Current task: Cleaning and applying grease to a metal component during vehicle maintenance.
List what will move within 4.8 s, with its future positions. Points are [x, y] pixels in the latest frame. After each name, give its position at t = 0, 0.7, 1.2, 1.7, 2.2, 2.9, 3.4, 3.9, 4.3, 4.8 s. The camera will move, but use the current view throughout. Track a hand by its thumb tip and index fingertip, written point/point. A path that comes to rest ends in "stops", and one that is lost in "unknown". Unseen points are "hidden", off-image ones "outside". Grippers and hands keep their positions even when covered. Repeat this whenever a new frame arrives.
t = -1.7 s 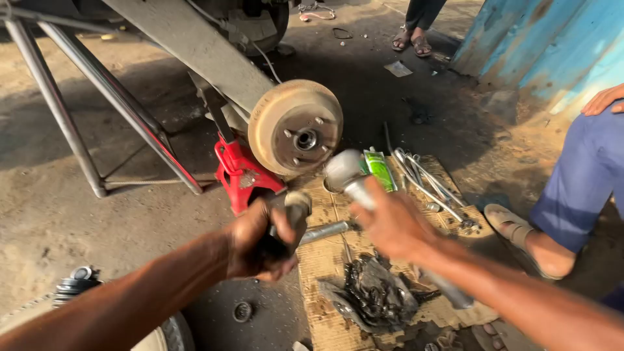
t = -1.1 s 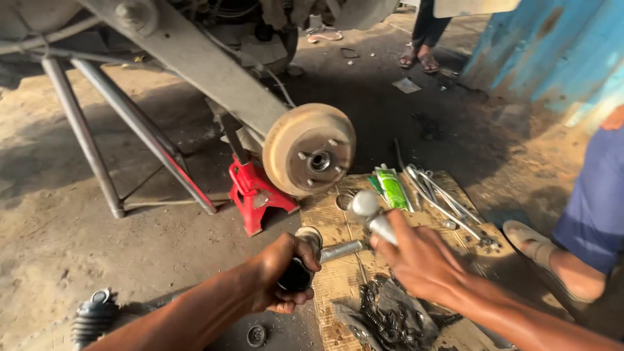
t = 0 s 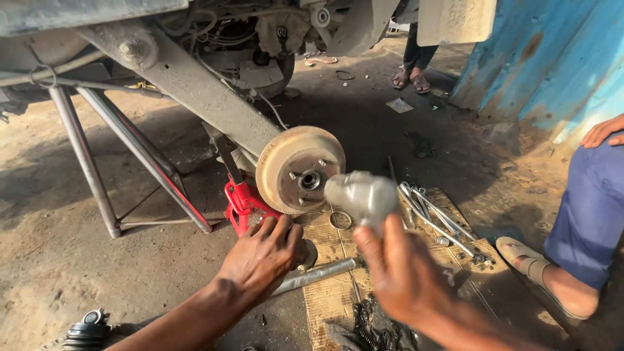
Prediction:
steel ball-peen hammer: [382, 244] [395, 286] [374, 276] [401, 296] [402, 276] [380, 260] [375, 247] [412, 247] [429, 215] [431, 242]
cylindrical metal axle joint housing: [291, 252] [284, 245] [271, 235] [267, 241] [267, 242] [280, 244] [289, 237] [299, 258] [285, 277] [288, 274]
pale seal ring: [307, 253] [303, 246] [286, 244] [295, 253] [282, 303] stops
pinkish-grey cloth rag: hidden hidden hidden hidden [428, 300] [428, 300] [428, 300] [428, 300] [428, 300] [430, 281]
left hand: [284, 256]/[293, 223] [262, 249]/[280, 215] [256, 245]/[261, 203] [264, 238]/[241, 234] [269, 233]/[264, 246] [275, 225]/[271, 248] [278, 218]/[286, 234] [296, 239]/[297, 251] [289, 267]/[269, 284] [288, 264]/[270, 284]
right hand: [356, 235]/[358, 220] [356, 249]/[368, 259] [366, 270]/[376, 258] [379, 274]/[388, 273] [366, 239]/[380, 241] [361, 225]/[373, 202] [362, 214]/[374, 195] [378, 248]/[386, 215] [443, 236]/[433, 211] [446, 293]/[450, 267]

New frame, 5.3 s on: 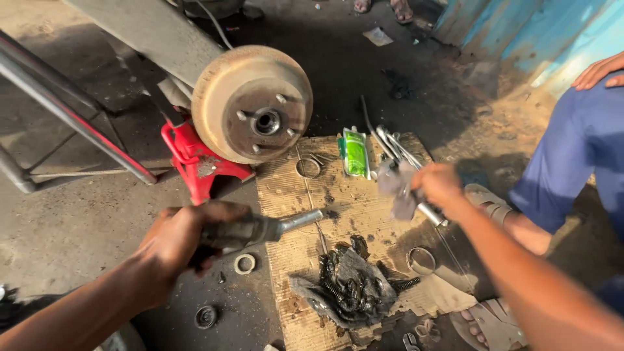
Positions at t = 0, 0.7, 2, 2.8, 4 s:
cylindrical metal axle joint housing: [242, 231] [222, 220] [221, 205] [221, 195] [218, 225]
pinkish-grey cloth rag: [398, 188] [216, 236] [256, 263] [237, 254] [245, 304]
left hand: [238, 209]/[237, 239] [223, 193]/[248, 211] [248, 197]/[250, 194] [243, 183]/[241, 194] [228, 194]/[226, 222]
right hand: [421, 178]/[415, 180] [280, 208]/[276, 194] [287, 258]/[266, 240] [255, 276]/[221, 196] [244, 302]/[215, 234]

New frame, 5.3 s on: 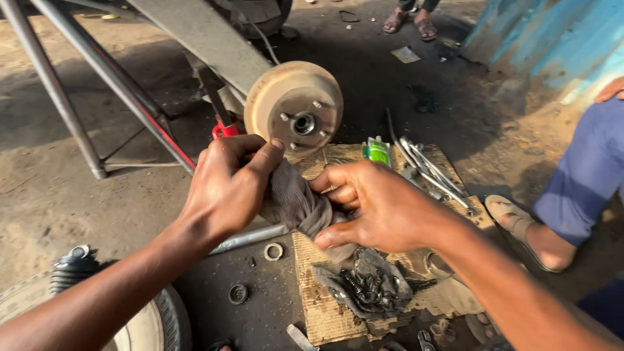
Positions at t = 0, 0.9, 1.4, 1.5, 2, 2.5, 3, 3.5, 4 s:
cylindrical metal axle joint housing: [268, 180] [292, 210] [289, 204] [289, 193] [294, 193] [312, 130] [318, 136] [294, 181] [307, 171]
pinkish-grey cloth rag: [300, 205] [335, 271] [303, 212] [314, 223] [363, 182] [330, 187] [341, 169] [313, 136] [314, 162]
left hand: [272, 141]/[272, 161] [307, 197]/[302, 202] [273, 171]/[271, 192] [293, 159]/[284, 165] [290, 153]/[285, 151] [295, 101]/[290, 111] [295, 109]/[305, 148] [319, 185]/[311, 179] [351, 191]/[331, 177]
right hand: [320, 239]/[300, 188] [301, 275]/[299, 266] [323, 216]/[316, 187] [306, 244]/[312, 224] [388, 136]/[348, 168] [335, 103]/[301, 135] [345, 118]/[333, 127] [329, 136]/[315, 132] [329, 137]/[324, 131]

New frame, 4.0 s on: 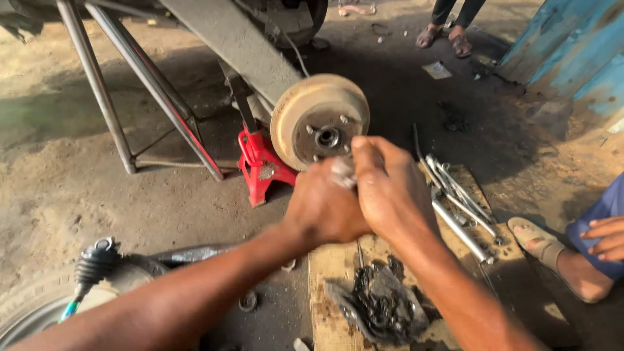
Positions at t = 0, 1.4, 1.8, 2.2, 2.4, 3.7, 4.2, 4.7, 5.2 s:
cylindrical metal axle joint housing: [336, 185] [99, 338] [96, 335] stops
pinkish-grey cloth rag: [343, 174] hidden [409, 243] [396, 258] [395, 275] hidden hidden hidden hidden
small round metal cap: [248, 300] [248, 300] [248, 300] [249, 302] [256, 294] [308, 236] [298, 231] [296, 236] [294, 229]
flat metal blade: [301, 345] [301, 345] [301, 345] [301, 345] [301, 345] [301, 345] [301, 345] [305, 318] [310, 288]
left hand: [381, 207]/[361, 191] [125, 331]/[100, 330] [155, 294]/[131, 281] [242, 319]/[239, 313] [252, 308]/[244, 294] [291, 242]/[306, 227] [288, 238]/[293, 228] [286, 241]/[291, 234] [282, 225]/[298, 234]

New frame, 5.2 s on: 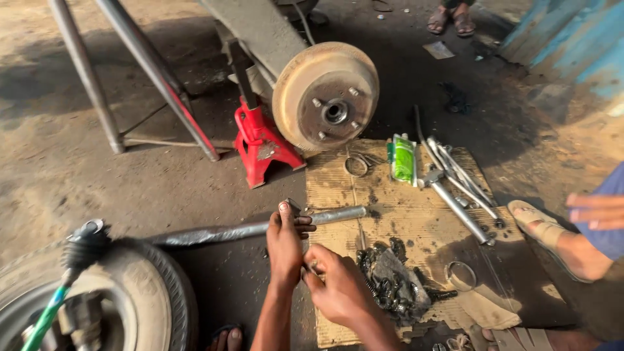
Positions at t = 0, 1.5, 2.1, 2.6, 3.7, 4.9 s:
small round metal cap: [292, 209] [349, 214] [349, 217] [355, 227] [354, 220] [357, 218]
flat metal blade: [310, 267] [398, 185] [416, 185] [396, 188] [398, 190] [401, 199]
left hand: [281, 204]/[296, 214] [326, 213]/[358, 211] [326, 210]/[361, 208] [332, 211]/[364, 223] [341, 217]/[357, 217] [355, 227]/[347, 208]
right hand: [307, 274]/[308, 265] [376, 204]/[380, 184] [388, 205]/[386, 190] [375, 211]/[375, 193] [375, 212]/[374, 197] [377, 214]/[377, 203]

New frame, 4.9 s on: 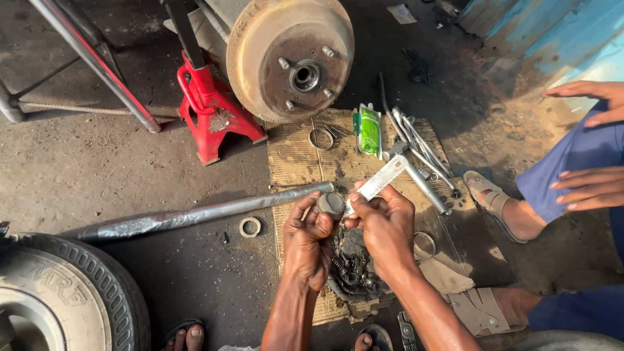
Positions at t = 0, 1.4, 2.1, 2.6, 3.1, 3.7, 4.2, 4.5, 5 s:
small round metal cap: [331, 205] [341, 212] [339, 211] [333, 201] [334, 201] [337, 199] [340, 207] stops
flat metal blade: [376, 182] [375, 169] [374, 170] [361, 183] [354, 211] [376, 180] [368, 164] [376, 164] [382, 158]
left hand: [326, 214]/[317, 193] [345, 228]/[341, 200] [343, 224]/[336, 197] [341, 215]/[332, 194] [327, 205]/[333, 195] [339, 210]/[336, 191] [349, 227]/[341, 196] [348, 229]/[343, 197] [335, 219]/[339, 188]
right hand: [351, 199]/[350, 187] [353, 196]/[353, 185] [352, 199]/[350, 191] [347, 201]/[346, 193] [351, 209]/[343, 207] [349, 202]/[352, 200] [350, 190]/[350, 186] [353, 189]/[353, 185] [358, 186]/[355, 184]

